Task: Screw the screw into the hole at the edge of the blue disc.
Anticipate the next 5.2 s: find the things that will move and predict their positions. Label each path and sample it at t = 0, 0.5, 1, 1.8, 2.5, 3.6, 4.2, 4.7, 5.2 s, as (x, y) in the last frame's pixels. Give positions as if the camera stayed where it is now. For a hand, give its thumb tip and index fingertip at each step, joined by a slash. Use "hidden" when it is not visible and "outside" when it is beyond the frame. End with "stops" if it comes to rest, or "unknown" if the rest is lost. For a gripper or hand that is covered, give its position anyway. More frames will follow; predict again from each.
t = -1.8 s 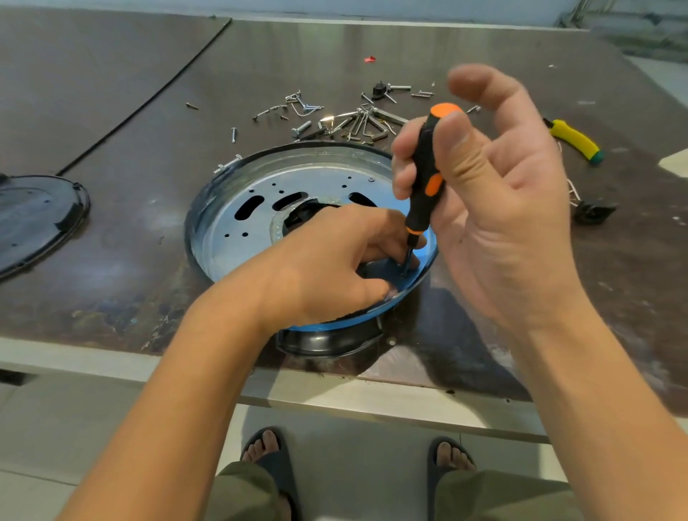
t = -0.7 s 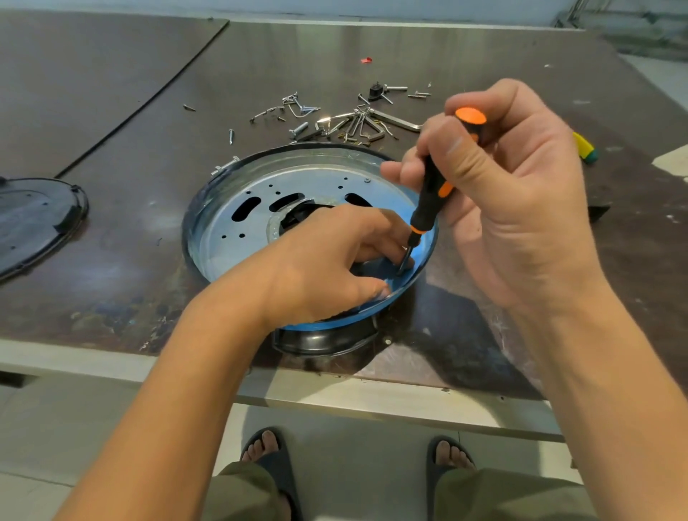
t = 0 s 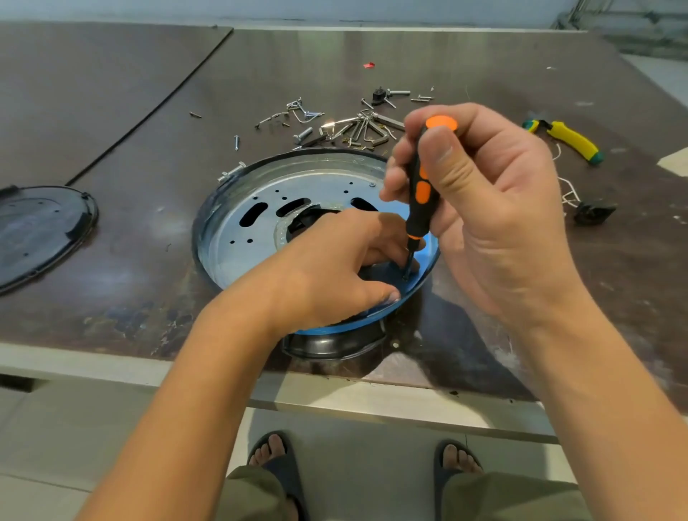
blue metal disc with black base: (315, 241) (318, 241) (313, 242) (318, 227) (320, 226) (320, 223) (330, 228) (342, 244) (373, 207)
black and orange screwdriver: (425, 191) (592, 187) (572, 225) (582, 230) (596, 215) (584, 222) (579, 190) (461, 260) (563, 184)
long silver screw: hidden hidden hidden (554, 228) (534, 218) stops
left hand: (395, 293)/(420, 244) (429, 261)/(435, 244) (434, 300)/(434, 244) (426, 295)/(411, 281) (428, 297)/(412, 284) (427, 286)/(416, 280) (429, 290)/(409, 285) (305, 217)/(325, 214) (259, 227)/(322, 202)
right hand: (420, 139)/(405, 135) (595, 89)/(590, 103) (539, 233)/(540, 222) (557, 235)/(544, 203) (564, 221)/(561, 210) (555, 221)/(557, 226) (509, 195)/(519, 181) (407, 280)/(413, 282) (507, 182)/(508, 184)

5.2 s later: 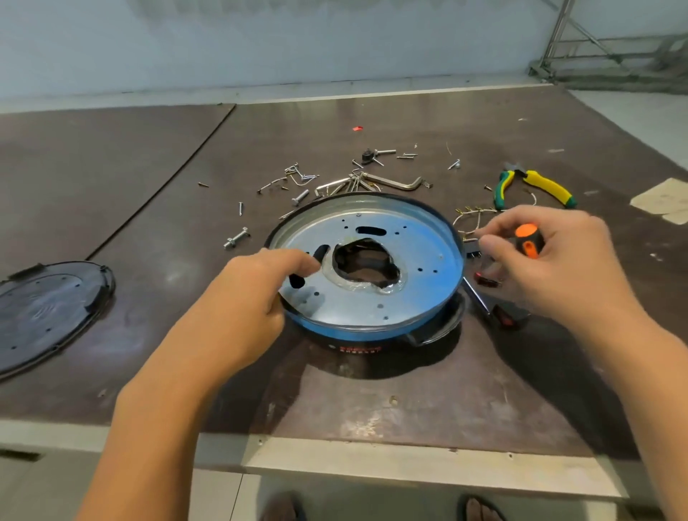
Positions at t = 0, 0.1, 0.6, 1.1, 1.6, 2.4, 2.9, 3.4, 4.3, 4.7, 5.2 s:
blue metal disc with black base: (363, 271) (364, 270) (344, 266) (346, 262) (360, 223) (333, 206) (351, 200) (325, 236) (340, 257) (339, 259) (341, 264)
black and orange screwdriver: (530, 243) (541, 240) (472, 271) (435, 287) (540, 242) (438, 274) (443, 294) (463, 357) (554, 306) (529, 255) (535, 247)
left hand: (261, 296)/(317, 269) (256, 307)/(307, 280) (322, 348)/(326, 271) (295, 325)/(302, 302) (343, 263)/(316, 267) (322, 216)/(327, 228) (352, 222)/(330, 241) (394, 274)/(362, 286) (398, 321)/(399, 288) (391, 321)/(395, 295) (389, 331)/(385, 316)
right hand: (482, 241)/(482, 245) (481, 242)/(485, 245) (428, 278)/(428, 279) (392, 288)/(396, 290) (504, 184)/(506, 192) (383, 247)/(384, 243) (386, 255)/(390, 261) (412, 288)/(404, 295) (519, 239)/(493, 239) (508, 256)/(517, 254) (514, 249)/(516, 248)

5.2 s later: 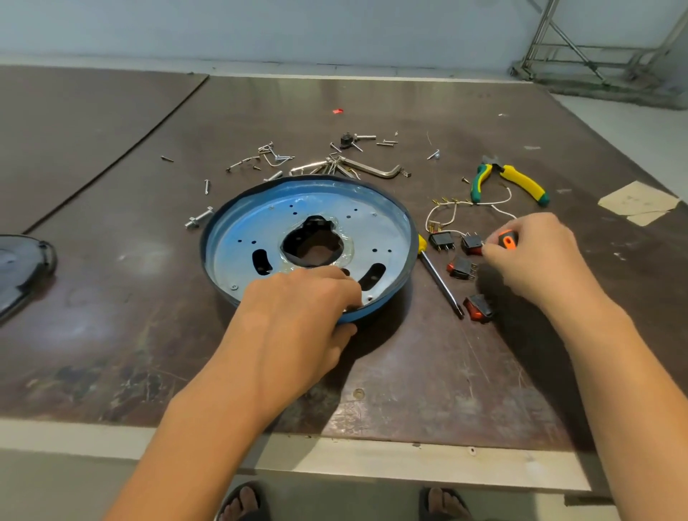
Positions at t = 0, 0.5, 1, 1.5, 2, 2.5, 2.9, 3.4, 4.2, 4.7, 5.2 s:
black and orange screwdriver: (509, 241) (413, 257) (416, 285) stops
long silver screw: hidden (370, 290) (360, 306) (366, 296) (369, 297) (369, 297) hidden hidden hidden hidden hidden
left hand: (357, 321)/(354, 306) (359, 322)/(356, 309) (359, 316)/(358, 302) (360, 318)/(367, 283) (359, 320)/(369, 282) (367, 322)/(377, 270) (364, 321)/(376, 294) (388, 270)/(366, 298) (376, 288)/(381, 293) (385, 280)/(373, 291) (386, 267)/(361, 297)
right hand: (488, 242)/(490, 241) (368, 274)/(373, 267) (365, 306)/(365, 301) (383, 310)/(370, 297) (381, 308)/(364, 296) (387, 305)/(371, 286) (383, 307)/(375, 270) (382, 305)/(378, 276) stops

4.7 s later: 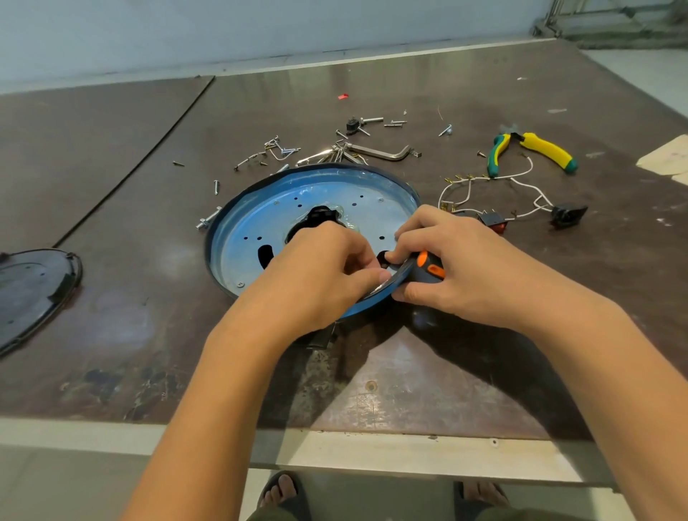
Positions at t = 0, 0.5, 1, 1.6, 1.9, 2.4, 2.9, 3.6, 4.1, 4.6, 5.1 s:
black and orange screwdriver: (429, 266) (429, 267) (433, 266) (431, 263) (431, 263) (431, 262) (430, 262) (430, 263) (431, 263) (431, 262) (468, 212)
left hand: (391, 267)/(379, 279) (391, 254)/(367, 287) (392, 265)/(377, 284) (382, 268)/(378, 284) (380, 268)/(373, 286) (382, 265)/(384, 277) (387, 270)/(381, 285) (385, 258)/(368, 286) (384, 274)/(390, 282) (384, 269)/(380, 267) (376, 241)/(382, 252)
right hand: (385, 292)/(380, 264) (385, 292)/(383, 266) (398, 288)/(381, 221) (399, 284)/(382, 234) (398, 284)/(380, 234) (395, 286)/(379, 227) (395, 286)/(379, 228) (396, 285)/(380, 229) (396, 286)/(380, 230) (394, 285)/(380, 230) (423, 221)/(399, 199)

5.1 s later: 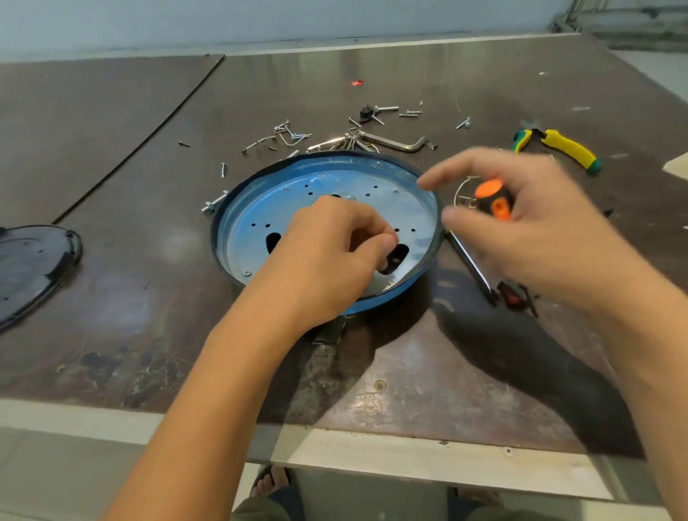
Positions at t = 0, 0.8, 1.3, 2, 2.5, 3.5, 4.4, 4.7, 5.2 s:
black and orange screwdriver: (497, 208) (427, 187) (416, 188) (404, 202) (408, 194) (397, 205) (406, 204) (397, 197) (398, 201)
left hand: (394, 233)/(399, 246) (399, 306)/(400, 265) (396, 301)/(395, 266) (397, 299)/(395, 267) (397, 297)/(396, 272) stops
right hand: (446, 215)/(423, 190) (428, 161)/(422, 125) (389, 157)/(387, 123) (387, 128)/(409, 132) (428, 114)/(390, 127) (376, 150)/(390, 141) (377, 155)/(400, 146) (406, 131)/(373, 139) (375, 158)/(386, 138)

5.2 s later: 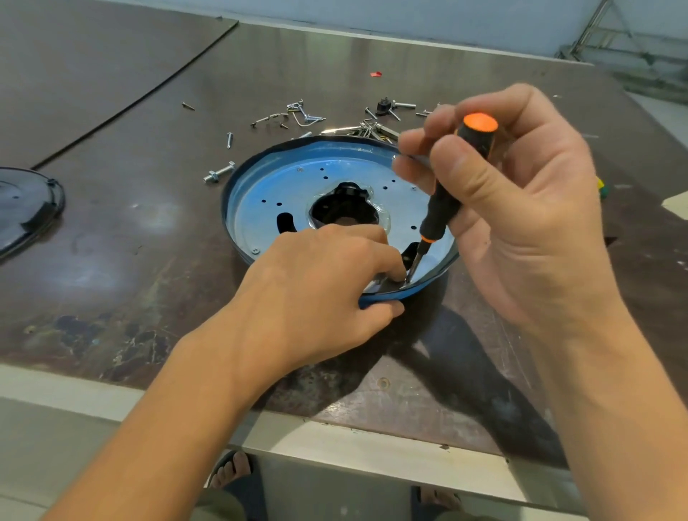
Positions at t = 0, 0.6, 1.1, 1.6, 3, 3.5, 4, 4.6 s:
right hand: (436, 143)/(446, 124) (487, 106)/(451, 113) (482, 122)/(441, 111) (452, 133)/(450, 119) (469, 122)/(425, 128) (500, 89)/(450, 123) (458, 127)/(474, 124) (454, 137)/(424, 126)

